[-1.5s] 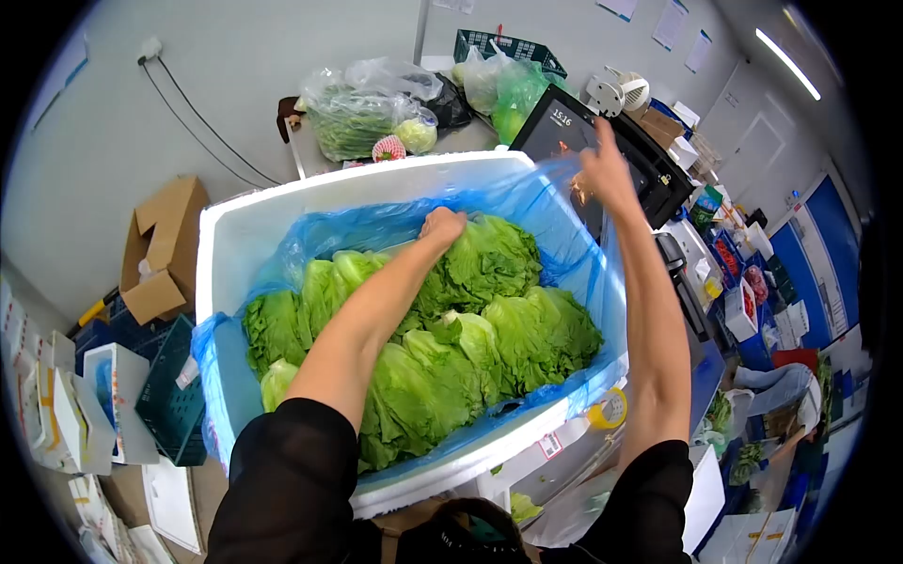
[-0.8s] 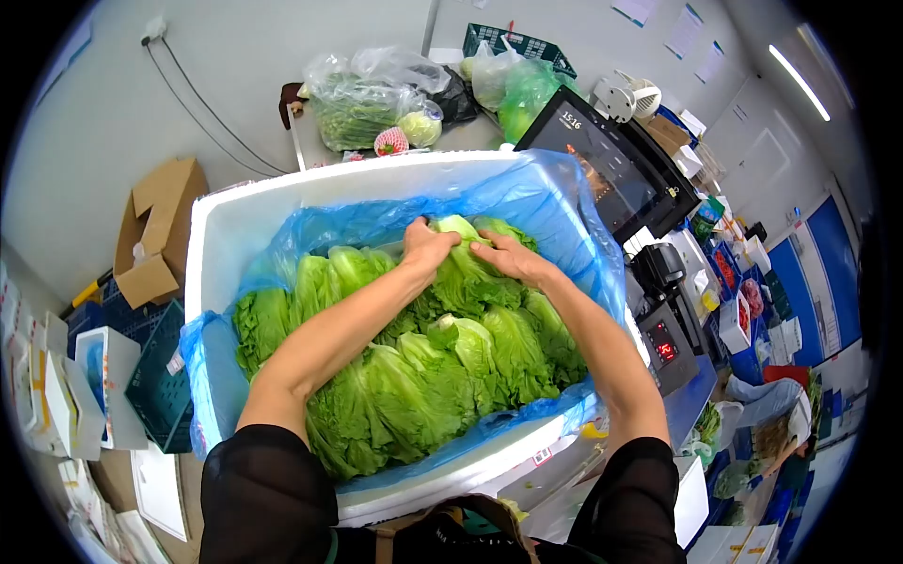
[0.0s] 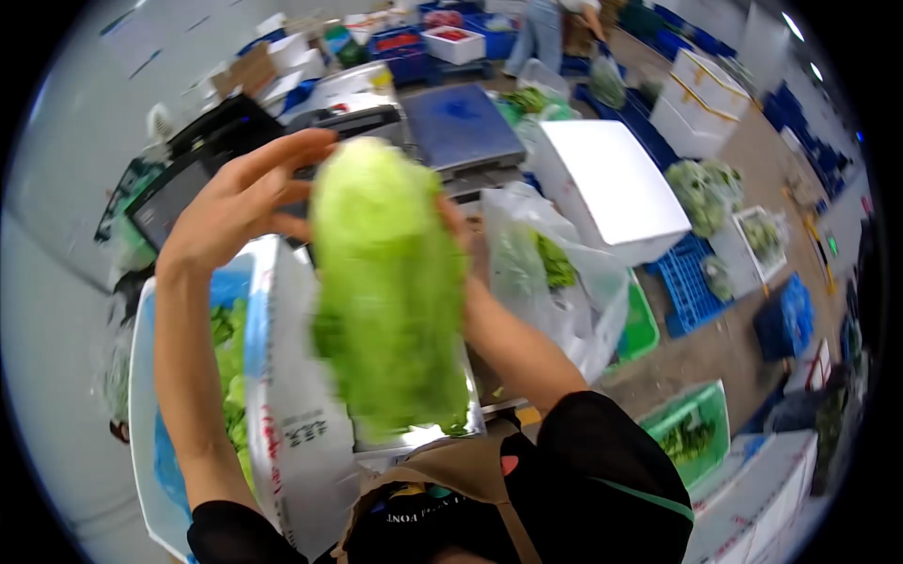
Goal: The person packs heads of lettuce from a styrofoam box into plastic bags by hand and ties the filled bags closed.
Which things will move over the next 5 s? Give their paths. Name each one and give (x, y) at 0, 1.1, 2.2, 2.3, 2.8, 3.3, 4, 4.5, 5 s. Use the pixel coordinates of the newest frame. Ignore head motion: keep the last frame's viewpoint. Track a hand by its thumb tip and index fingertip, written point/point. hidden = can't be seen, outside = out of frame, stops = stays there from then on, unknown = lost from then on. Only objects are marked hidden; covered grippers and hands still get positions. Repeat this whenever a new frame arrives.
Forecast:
translucent plastic bag: (557, 289) (557, 297) (544, 267) stops
head of lettuce: (388, 282) (554, 258) hidden hidden hidden hidden hidden (523, 259) (523, 259)
pair of lettuce heads: hidden hidden (212, 503) (213, 506) (225, 494) (204, 506) (108, 439) (438, 342) (509, 380)
left hand: (290, 174)/(329, 139) (592, 156)/(599, 153) (188, 498)/(194, 505) (188, 506)/(190, 506) (194, 494)/(197, 493) (163, 499)/(149, 500) (51, 395)/(39, 393) (456, 226)/(437, 212) (432, 365)/(414, 364)
right hand: (435, 187)/(363, 195) (557, 232)/(566, 214) (227, 336)/(207, 331) (182, 419)/(166, 413) (200, 499)/(194, 466) (190, 490)/(170, 463) (83, 391)/(61, 344) (465, 241)/(408, 267) (540, 313)/(511, 315)

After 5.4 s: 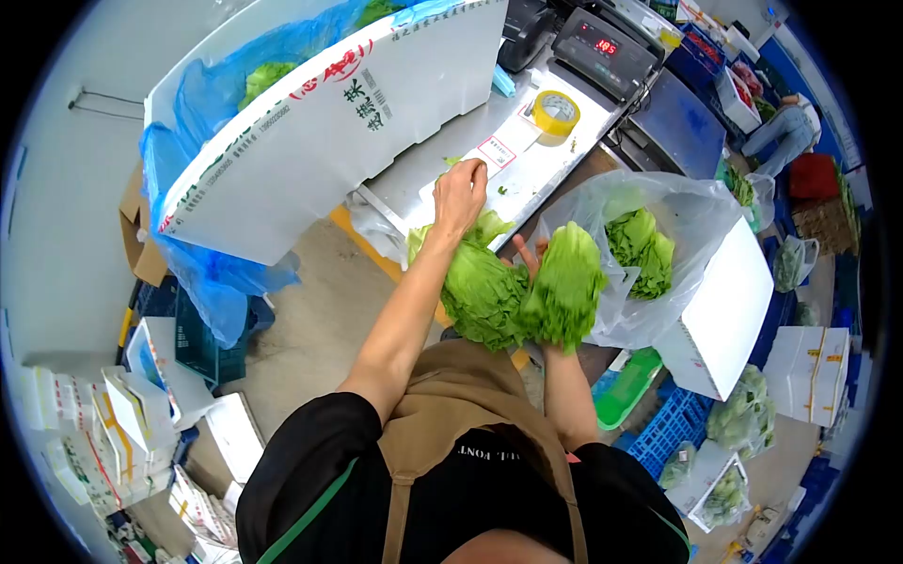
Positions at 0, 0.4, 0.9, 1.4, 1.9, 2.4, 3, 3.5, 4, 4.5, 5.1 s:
translucent plastic bag: (638, 257) (638, 257) (638, 257) (590, 281) (603, 254) (605, 265) (621, 256) (597, 254) (621, 254) (615, 272) (614, 268)
pair of lettuce heads: (525, 292) (499, 295) (513, 299) (700, 234) (659, 243) (621, 283) (636, 283) (634, 275) (611, 288) (547, 323) (555, 329)
loose lettuce leaf: hidden hidden hidden (596, 235) (596, 235) (596, 235) hidden hidden (622, 311) (595, 347) (740, 343)
left hand: (483, 169)/(482, 167) (448, 162)/(447, 157) (471, 287)/(456, 264) (603, 269)/(613, 246) (571, 315)/(572, 304) (586, 302)/(568, 274) (585, 272)/(585, 273) (593, 284)/(591, 269) (620, 267)/(620, 256) (598, 294)/(606, 289) (735, 314)/(737, 303)
right hand: (564, 264)/(547, 240) (541, 258)/(513, 262) (550, 269)/(525, 260) (747, 249)/(728, 204) (670, 268)/(672, 236) (628, 312)/(619, 284) (628, 296)/(618, 268) (617, 297)/(615, 271) (617, 273)/(613, 251) (581, 341)/(569, 325) (702, 368)/(724, 320)

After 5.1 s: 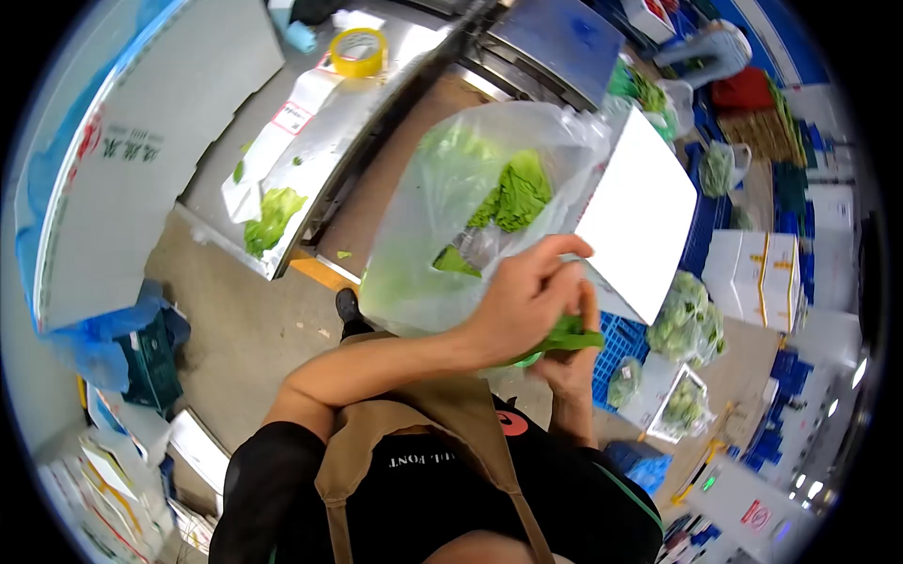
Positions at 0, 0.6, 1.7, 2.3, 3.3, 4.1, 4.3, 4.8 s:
pair of lettuce heads: hidden hidden (94, 184) (66, 186) (184, 159) (375, 416) (341, 415) (327, 330)
head of lettuce: hidden hidden (77, 248) (57, 255) (30, 285) (252, 431) (223, 434) (181, 379)
left hand: (579, 276)/(589, 255) (194, 148)/(186, 105) (61, 217)/(80, 184) (44, 226)/(54, 183) unknown
right hand: (531, 355)/(574, 277) (578, 256)/(589, 245) (75, 184)/(91, 155) (69, 182)/(79, 144) (357, 166)/outside (379, 379)/(360, 321) (324, 383)/(305, 341) (378, 302)/(355, 259)

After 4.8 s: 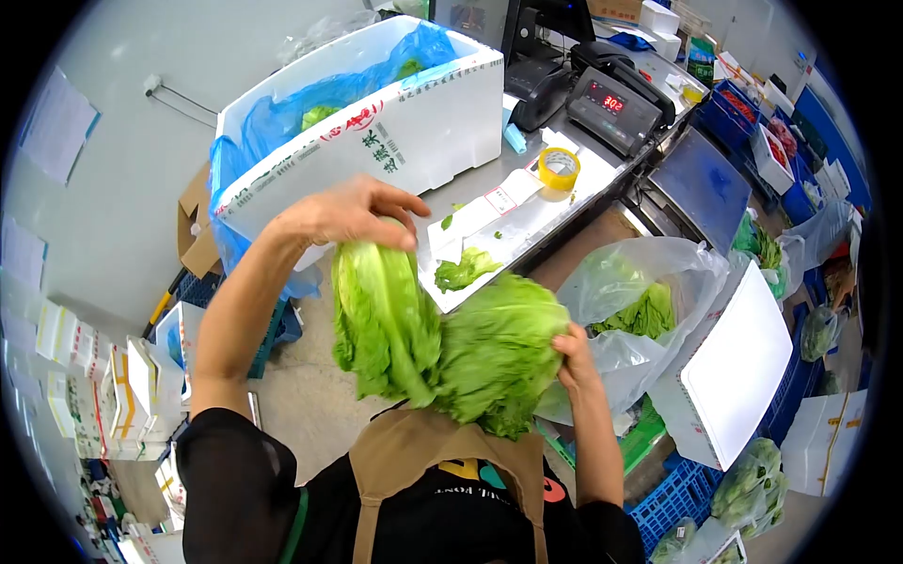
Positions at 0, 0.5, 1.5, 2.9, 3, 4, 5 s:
translucent plastic bag: (632, 317) (632, 317) (602, 304) (584, 310) (586, 315) (596, 319) (591, 320)
pair of lettuce heads: (501, 352) (712, 336) (613, 357) (552, 361) (550, 355) (583, 324) (583, 324)
head of lettuce: (384, 317) (437, 229) (433, 216) stops
left hand: (412, 245)/(421, 215) (397, 214)/(396, 222) (579, 394)/(591, 385) (516, 400)/(534, 389) (522, 409)/(541, 392) (606, 227)/(604, 219) (580, 326)/(583, 313)
right hand: (554, 340)/(540, 311) (761, 379)/(759, 338) (599, 371)/(580, 360) (549, 402)/(527, 377) (565, 398)/(539, 369) (571, 315)/(561, 287) (592, 296)/(584, 262)

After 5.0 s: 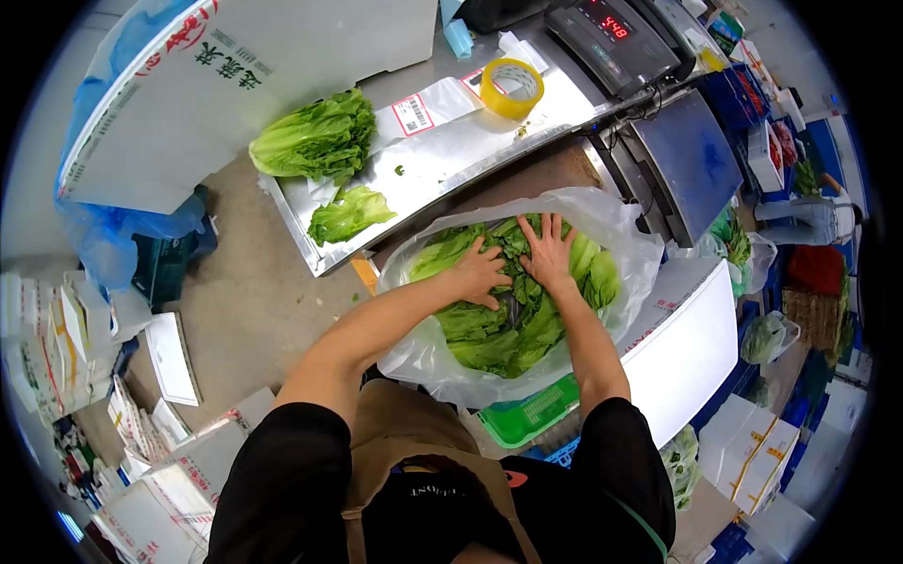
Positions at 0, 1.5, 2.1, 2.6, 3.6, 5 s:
head of lettuce: (316, 140) (316, 140) (316, 140) (309, 115) (521, 318) hidden
left hand: (499, 302)/(506, 283) (562, 187)/(569, 176) (543, 220)/(567, 181) (281, 160)/(273, 97) (519, 332)/(524, 307) (210, 4)/(206, 15)
right hand: (525, 258)/(522, 216) (534, 266)/(532, 227) (547, 267)/(554, 226) (520, 382)/(526, 351) (523, 341)/(538, 305) (212, 49)/(263, 22)

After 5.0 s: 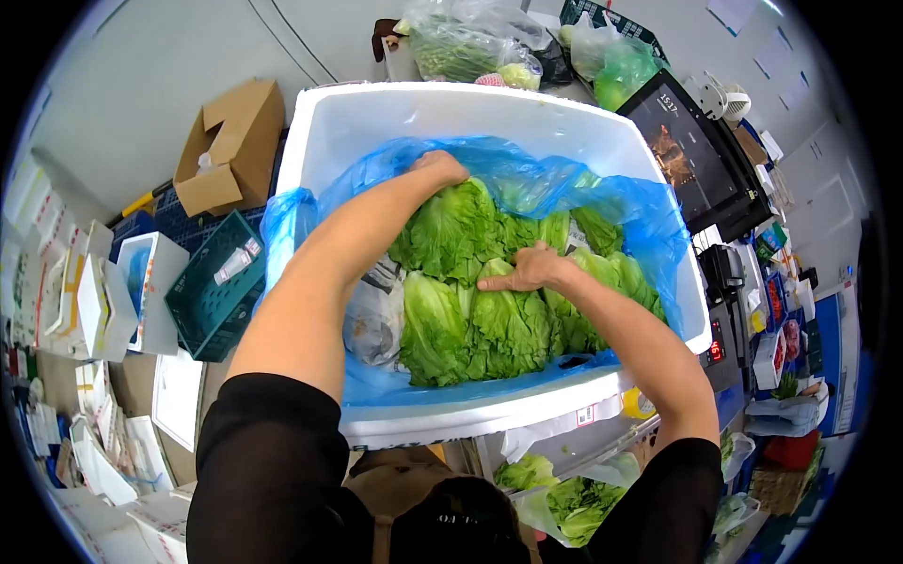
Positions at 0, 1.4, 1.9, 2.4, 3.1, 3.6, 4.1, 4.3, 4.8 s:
translucent plastic bag: (581, 505) (581, 505) (581, 505) (595, 523) (597, 523) (593, 527) (607, 530) (601, 523) (603, 513)
head of lettuce: (449, 230) (737, 443) outside (592, 521) (597, 528) (596, 526) (618, 516) (605, 509) (614, 526)
left hand: (462, 174)/(443, 173) (609, 344)/(603, 285) (550, 552)/(569, 540) outside outside (623, 529)/(655, 521) (694, 507)/(697, 505) (678, 506)/(682, 501) (691, 424)/(692, 398)
right hand: (483, 288)/(520, 266) (769, 471)/(780, 434) outside/(658, 555) (619, 487)/(623, 494) (617, 521)/(625, 510) (598, 525)/(623, 513) (634, 496)/(653, 492) (626, 476)/(642, 477) (631, 516)/(640, 507)

